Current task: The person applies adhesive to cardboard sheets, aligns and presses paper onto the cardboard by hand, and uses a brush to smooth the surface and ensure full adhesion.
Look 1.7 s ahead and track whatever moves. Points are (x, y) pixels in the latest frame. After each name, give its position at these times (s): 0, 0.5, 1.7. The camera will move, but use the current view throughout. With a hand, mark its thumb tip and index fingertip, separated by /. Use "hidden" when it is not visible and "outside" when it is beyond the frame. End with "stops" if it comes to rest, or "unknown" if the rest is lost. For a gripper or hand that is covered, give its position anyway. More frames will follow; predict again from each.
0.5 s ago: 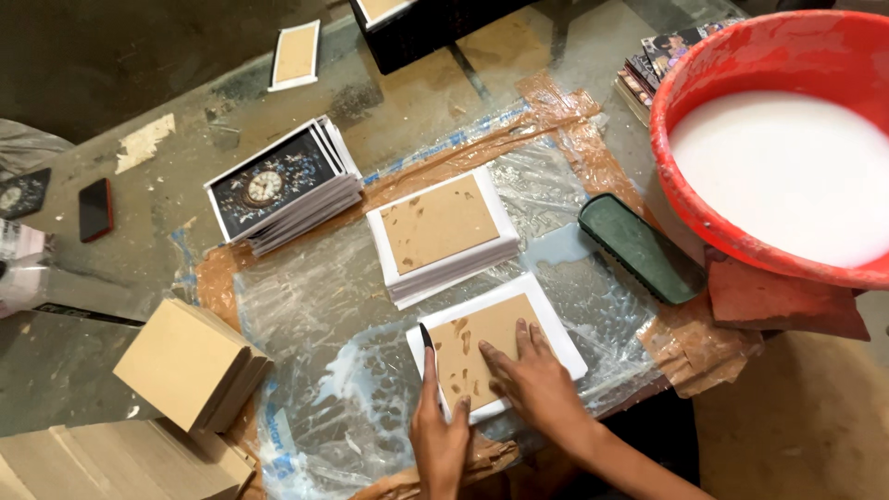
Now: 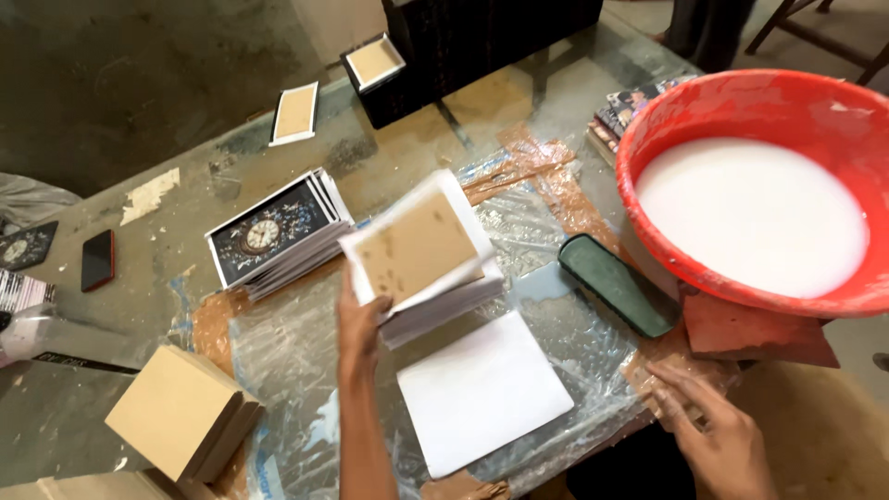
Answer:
cardboard sheet on white paper backing: (417, 250) (425, 267) (406, 274)
dark green brush: (615, 285) (615, 285) (530, 336)
left hand: (390, 304)/(358, 264) (390, 299)/(336, 277) (599, 419)/(570, 392)
right hand: (662, 397)/(657, 365) (624, 394)/(615, 364) (518, 338)/(538, 273)

